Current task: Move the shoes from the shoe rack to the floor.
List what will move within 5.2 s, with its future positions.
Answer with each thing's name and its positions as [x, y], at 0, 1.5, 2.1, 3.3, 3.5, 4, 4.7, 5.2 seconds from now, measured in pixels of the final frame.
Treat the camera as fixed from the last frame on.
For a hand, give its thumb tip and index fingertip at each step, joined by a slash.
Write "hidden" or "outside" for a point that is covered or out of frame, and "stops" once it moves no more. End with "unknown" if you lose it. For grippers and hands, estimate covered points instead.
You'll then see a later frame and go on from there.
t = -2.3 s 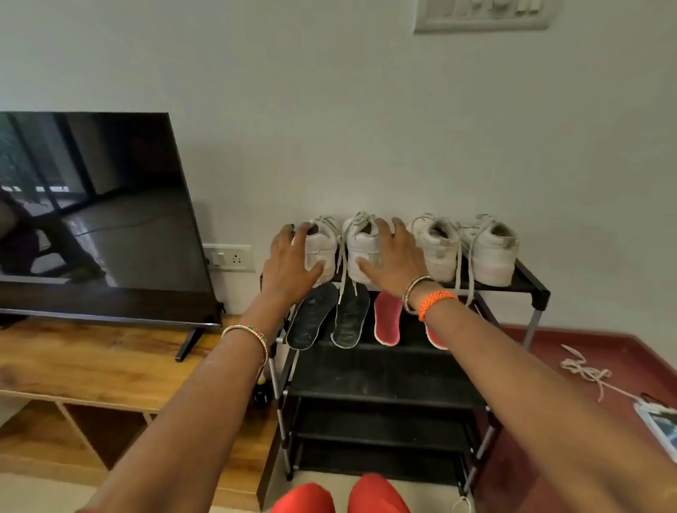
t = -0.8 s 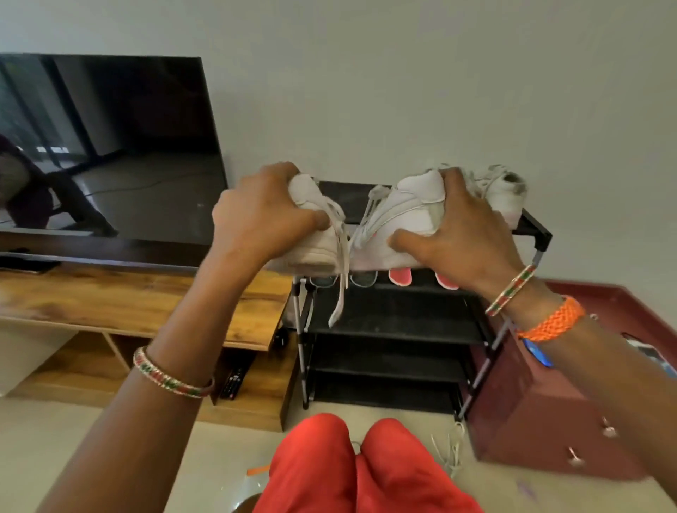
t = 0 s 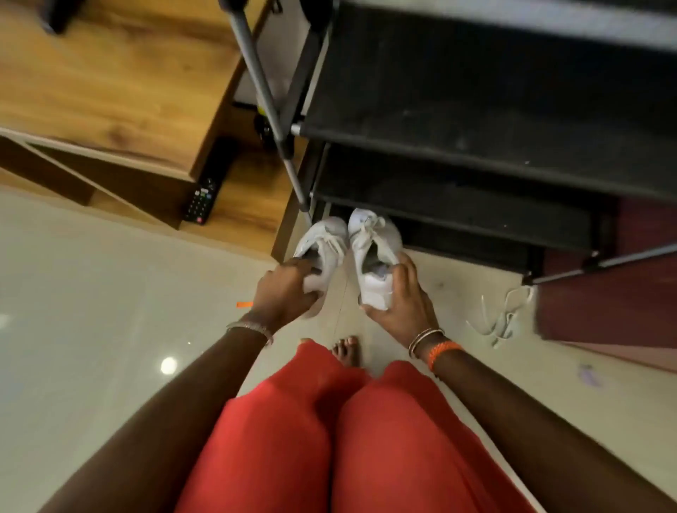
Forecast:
white sneaker: [320, 259] [286, 311] [312, 304] stops
white sneaker: [374, 256] [344, 311] [344, 310] [349, 293] [350, 284] [366, 296] stops
thin dark bangle: hidden [369, 302] [369, 302] [417, 291] [417, 289] [424, 292] stops
left hand: [322, 293]/[317, 270] [301, 377]/[289, 372] [334, 309]/[338, 289] [333, 289]/[338, 288] [333, 278]/[339, 274] [359, 260]/[379, 244] unknown
right hand: [362, 309]/[386, 271] [377, 361]/[368, 350] [387, 326]/[374, 302] [427, 320]/[418, 291] [421, 316]/[412, 295] [425, 294]/[415, 278] unknown

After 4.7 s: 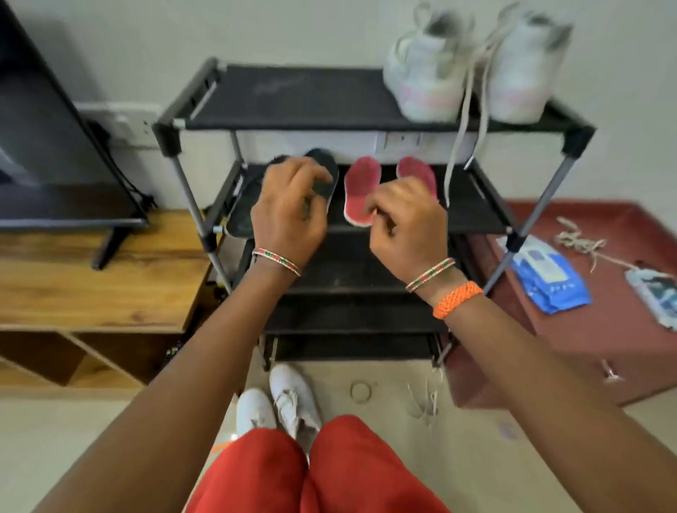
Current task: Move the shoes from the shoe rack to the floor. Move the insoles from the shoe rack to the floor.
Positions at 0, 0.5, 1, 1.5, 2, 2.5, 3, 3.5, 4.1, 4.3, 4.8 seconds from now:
white and pink sneaker: [427, 70] [449, 55] [442, 43] [477, 301] [376, 380] [335, 378] [340, 373] [341, 378] [342, 385] stops
white and pink sneaker: [525, 70] [513, 55] [549, 35] [666, 322] [432, 395] [395, 384] [383, 371] [381, 375] [383, 382] stops
left hand: [307, 193]/[322, 179] [438, 87]/[457, 22] [433, 67]/[441, 26] [527, 307]/[547, 242] [377, 392]/[386, 362] [334, 384]/[338, 370] [337, 392]/[341, 383] [344, 398]/[350, 397] [334, 360]/[345, 359] [335, 332]/[349, 333] [265, 228]/[264, 215]
right hand: [383, 212]/[367, 209] [496, 100]/[524, 27] [536, 75]/[553, 25] [647, 313]/[675, 252] [438, 395]/[435, 375] [412, 405]/[401, 373] [397, 399]/[392, 386] [391, 414]/[389, 403] [404, 387]/[400, 384] [407, 346]/[398, 346] [360, 251]/[355, 232]

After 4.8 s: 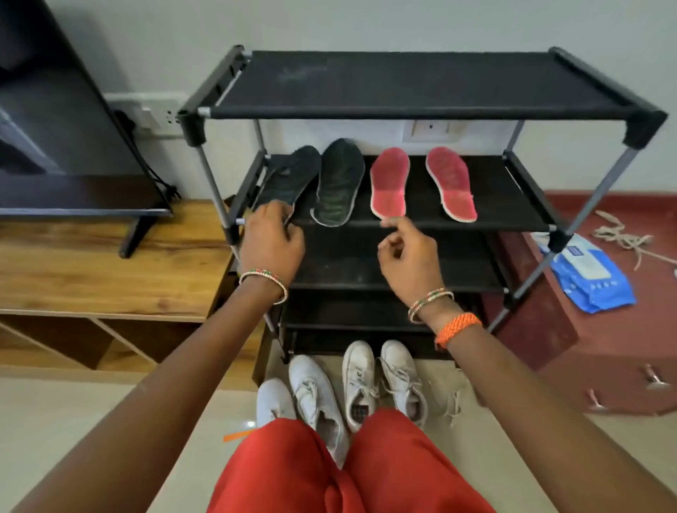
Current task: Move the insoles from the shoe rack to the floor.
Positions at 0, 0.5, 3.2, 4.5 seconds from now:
black insole with a worn spot: [288, 180] [284, 191] [503, 440] [489, 440]
black insole: [338, 182] [330, 179] [557, 478] [536, 434]
pink insole: [389, 184] [389, 184] hidden [407, 192]
pink insole: [452, 184] [452, 184] hidden [463, 194]
left hand: [289, 221]/[288, 209] [281, 228]/[280, 232] [477, 423]/[484, 426] [409, 209]/[399, 202]
right hand: [386, 247]/[381, 227] [336, 215]/[341, 205] [521, 484]/[517, 491] [456, 239]/[498, 192]

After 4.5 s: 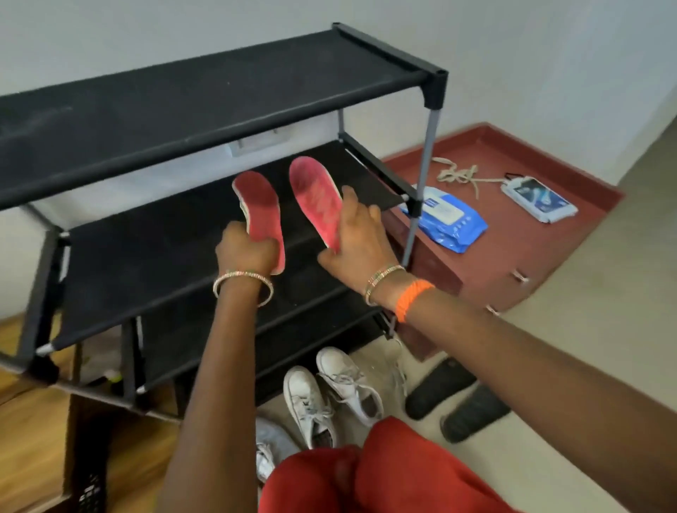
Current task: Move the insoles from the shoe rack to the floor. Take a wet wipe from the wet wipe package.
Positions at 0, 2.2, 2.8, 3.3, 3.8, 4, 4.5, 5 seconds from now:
black insole: [476, 413] [508, 399] [491, 405] stops
pink insole: [261, 217] [519, 444] stops
pink insole: [317, 201] [575, 465] [565, 473] stops
blue wet wipe package: [446, 218] [446, 218] [446, 218] [446, 218] [444, 219] [451, 229] [478, 262] [480, 263]
left hand: [270, 239]/[256, 234] [492, 427]/[496, 421] [514, 325]/[523, 314] [436, 272]/[447, 258] [422, 249]/[436, 234] [423, 255]/[439, 243] [467, 255]/[465, 236] [478, 269]/[458, 218]
right hand: [332, 250]/[349, 187] [561, 480]/[557, 476] [563, 353]/[553, 348] [491, 265]/[483, 264] [434, 217]/[435, 205] [444, 233]/[442, 218] [468, 270]/[468, 260] [463, 267]/[480, 265]

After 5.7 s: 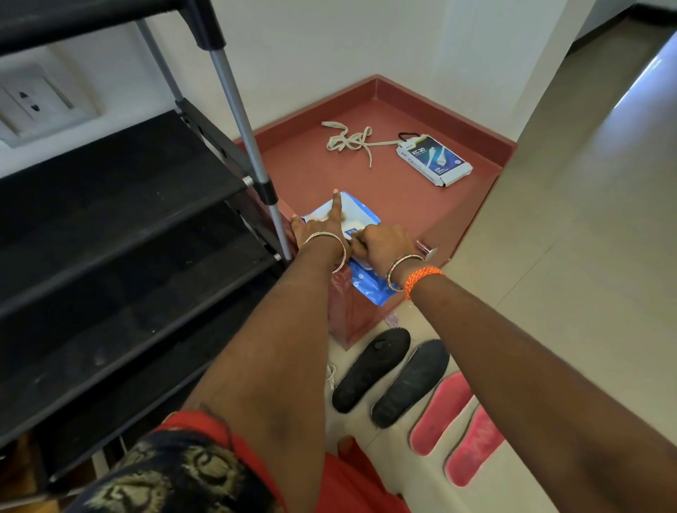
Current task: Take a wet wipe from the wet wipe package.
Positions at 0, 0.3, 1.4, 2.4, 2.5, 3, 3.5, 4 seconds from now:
blue wet wipe package: [358, 245] [368, 247] [361, 244] [373, 247] [371, 245] [371, 244] [365, 241] [364, 242]
light green wet wipe: hidden hidden hidden [363, 214] [376, 191] hidden hidden hidden
left hand: [348, 250]/[334, 188] [342, 256]/[337, 211] [361, 258]/[340, 242] [353, 256]/[340, 238] [354, 258]/[339, 239] [357, 258]/[337, 237] [356, 244]/[326, 212] [339, 240]/[349, 229]
right hand: [356, 235]/[366, 250] [398, 207]/[411, 220] [363, 232]/[365, 233] [386, 205]/[377, 206] [401, 189]/[389, 185] [441, 215]/[429, 207] [388, 243]/[360, 231] [386, 260]/[362, 242]

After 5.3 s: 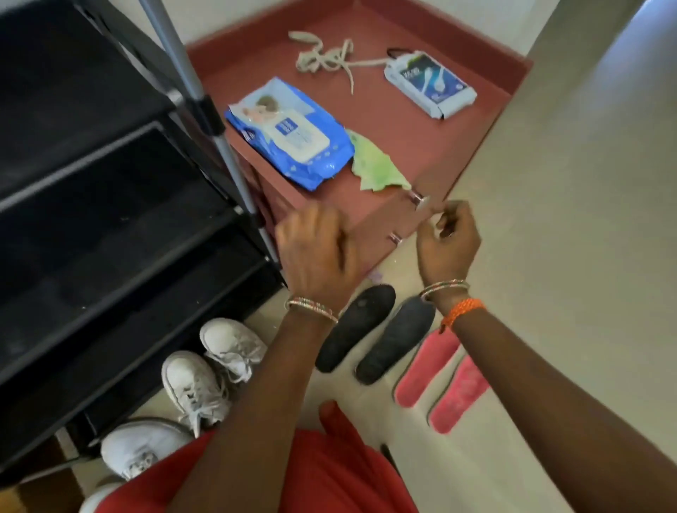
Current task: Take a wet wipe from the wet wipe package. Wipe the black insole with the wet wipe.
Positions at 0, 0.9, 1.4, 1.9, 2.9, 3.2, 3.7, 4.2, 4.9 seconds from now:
black insole with a worn spot: [355, 326] [352, 325] [358, 319] [152, 372] outside outside stops
light green wet wipe: [374, 164] [374, 164] [374, 164] [374, 164] [374, 164] [374, 164] [362, 164] [378, 157] outside
left hand: [352, 236]/[353, 225] [327, 315]/[331, 314] [337, 319]/[325, 304] [35, 502]/[64, 505] outside [36, 407]/[47, 404] [253, 275]/[265, 270] [186, 279]/[194, 268] unknown
right hand: [426, 226]/[429, 217] [363, 325]/[371, 330] [375, 313]/[376, 318] [187, 332]/[180, 349] outside [75, 325]/[60, 353] [376, 192]/[372, 178] [412, 131]/[406, 150] outside

